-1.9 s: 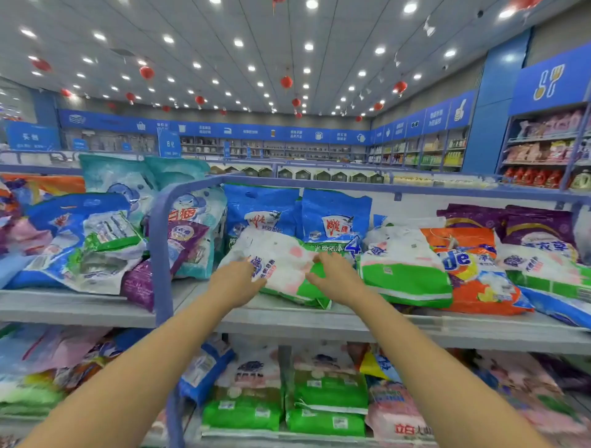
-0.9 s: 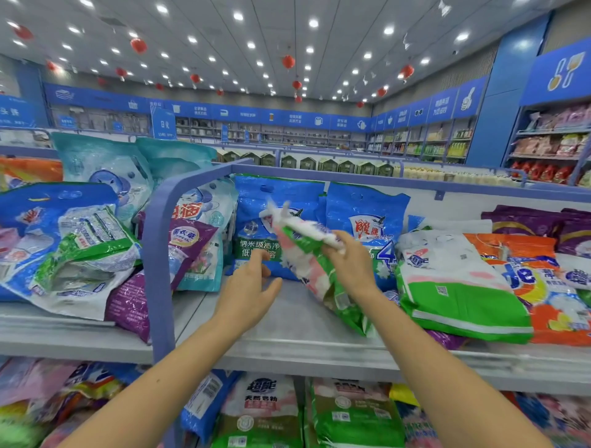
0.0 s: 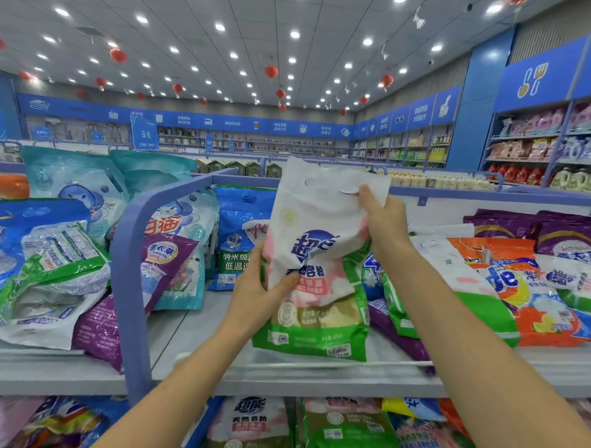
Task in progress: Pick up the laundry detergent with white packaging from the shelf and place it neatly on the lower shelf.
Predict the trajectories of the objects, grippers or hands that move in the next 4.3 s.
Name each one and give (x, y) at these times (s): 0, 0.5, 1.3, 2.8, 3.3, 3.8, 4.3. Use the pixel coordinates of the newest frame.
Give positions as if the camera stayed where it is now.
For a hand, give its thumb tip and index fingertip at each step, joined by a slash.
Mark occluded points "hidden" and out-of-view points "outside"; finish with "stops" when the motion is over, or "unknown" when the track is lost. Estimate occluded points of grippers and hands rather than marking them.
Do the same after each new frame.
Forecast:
white and green detergent bag: (319, 263) (322, 256) (307, 259) (310, 265) (309, 264) (334, 233) (338, 406)
left hand: (306, 275)/(273, 234) (297, 231)/(274, 215) (260, 206)/(268, 218) (354, 156)/(339, 148) (295, 304)/(281, 302) (310, 287)/(285, 266) outside/(268, 431)
right hand: (356, 182)/(353, 193) (349, 175)/(341, 181) (340, 272)/(345, 264) (334, 312)/(332, 288) (336, 304)/(337, 292) (362, 294)/(359, 278) outside/(399, 418)

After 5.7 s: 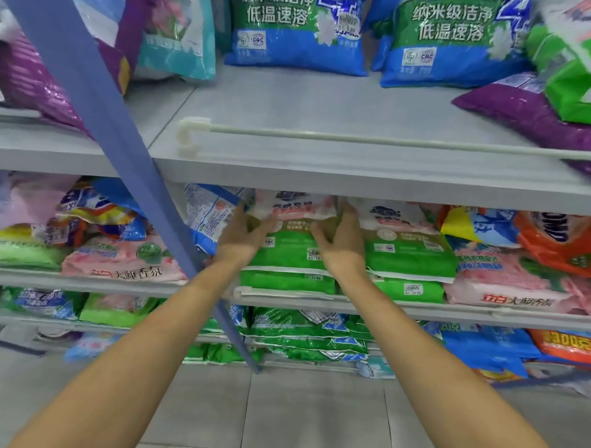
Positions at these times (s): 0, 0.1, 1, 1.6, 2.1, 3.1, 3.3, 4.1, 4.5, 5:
white and green detergent bag: (565, 60) (565, 60) (565, 60) (565, 60) (564, 68) outside outside (423, 6) outside outside
left hand: (279, 214)/(257, 209) (280, 217)/(255, 205) (316, 267)/(307, 229) outside outside unknown
right hand: (315, 219)/(336, 203) (316, 223)/(329, 218) (371, 238)/(370, 230) outside outside outside outside outside outside outside

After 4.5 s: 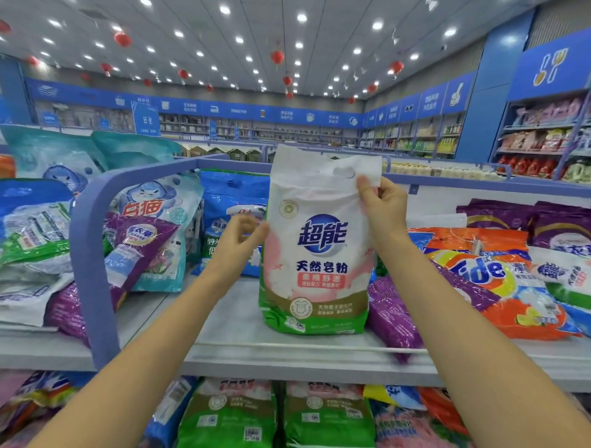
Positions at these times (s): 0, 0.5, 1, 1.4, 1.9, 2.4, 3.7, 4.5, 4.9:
white and green detergent bag: (320, 245) (320, 225) (349, 203) (378, 219) (356, 219) (303, 243) (309, 206) outside outside
left hand: (271, 238)/(264, 242) (295, 299)/(278, 281) (256, 277)/(254, 272) (307, 294)/(301, 280) (300, 279)/(302, 271) (280, 305)/(276, 278) (273, 260)/(269, 250) outside outside
right hand: (358, 177)/(352, 192) (353, 158)/(349, 161) (408, 138)/(404, 144) (406, 146)/(401, 152) (412, 156)/(402, 162) (342, 167)/(336, 174) (334, 261)/(347, 241) outside outside

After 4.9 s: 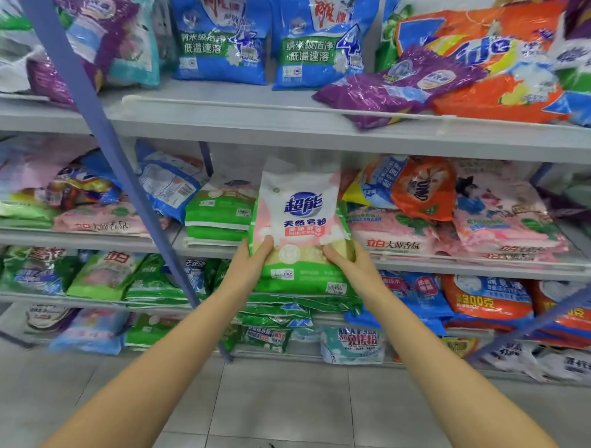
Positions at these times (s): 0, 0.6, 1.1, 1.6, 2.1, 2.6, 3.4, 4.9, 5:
white and green detergent bag: (301, 229) (313, 202) (308, 207) (308, 211) (314, 204) (302, 199) stops
white and green detergent bag: (573, 65) (573, 65) (573, 65) (573, 65) (573, 65) (573, 65) outside outside outside
left hand: (270, 234)/(255, 234) (296, 175)/(276, 172) (297, 178)/(283, 186) (304, 184)/(300, 180) (298, 222)/(305, 200) (408, 171)/(416, 162) (572, 114)/(571, 93) outside outside
right hand: (321, 248)/(330, 238) (332, 178)/(336, 182) (318, 178)/(327, 186) (314, 181)/(320, 177) (325, 194)/(335, 199) (471, 136)/(467, 133) outside outside outside

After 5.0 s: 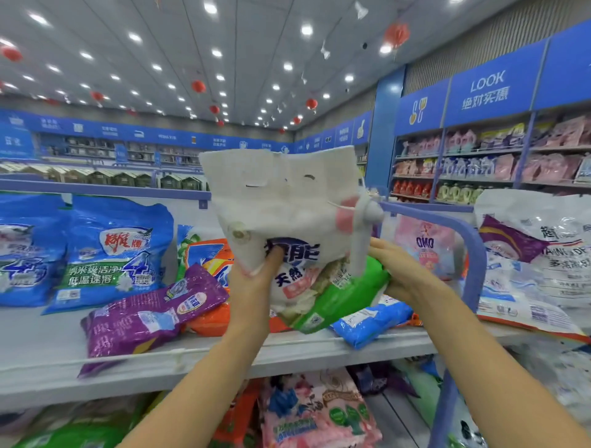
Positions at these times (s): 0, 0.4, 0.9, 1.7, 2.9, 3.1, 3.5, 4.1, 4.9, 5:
white and green detergent bag: (300, 245) (259, 267) (241, 260) (230, 248) (123, 301) outside outside outside outside outside
left hand: (287, 252)/(277, 241) (241, 237)/(229, 247) (216, 218)/(206, 243) (195, 221)/(198, 244) (49, 345)/(53, 310) outside outside outside outside outside
right hand: (349, 246)/(343, 252) (299, 262)/(293, 240) (309, 171)/(297, 207) (269, 238)/(260, 246) (167, 305)/(194, 289) (42, 410)/(102, 378) outside outside outside outside

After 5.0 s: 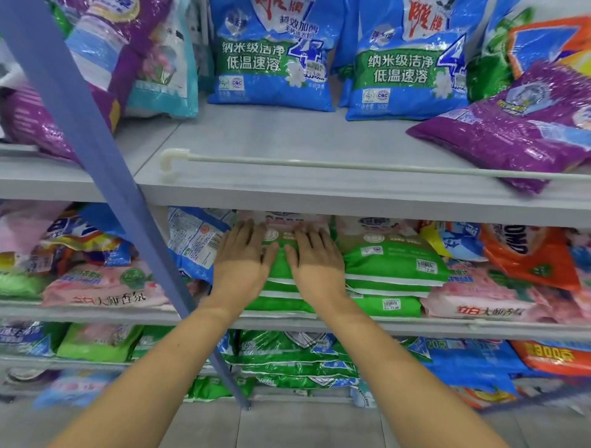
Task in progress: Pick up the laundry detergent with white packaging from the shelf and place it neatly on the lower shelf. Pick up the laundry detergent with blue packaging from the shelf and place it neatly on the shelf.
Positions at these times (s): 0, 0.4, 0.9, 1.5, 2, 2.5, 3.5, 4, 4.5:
white and green detergent bag: (280, 248) (275, 246) (258, 262) hidden hidden hidden hidden hidden hidden
left hand: (272, 239)/(259, 229) (270, 249)/(258, 225) (374, 291)/(375, 263) outside outside outside outside outside outside
right hand: (285, 249)/(295, 246) (285, 256)/(301, 251) (457, 244)/(445, 242) outside outside outside outside outside outside

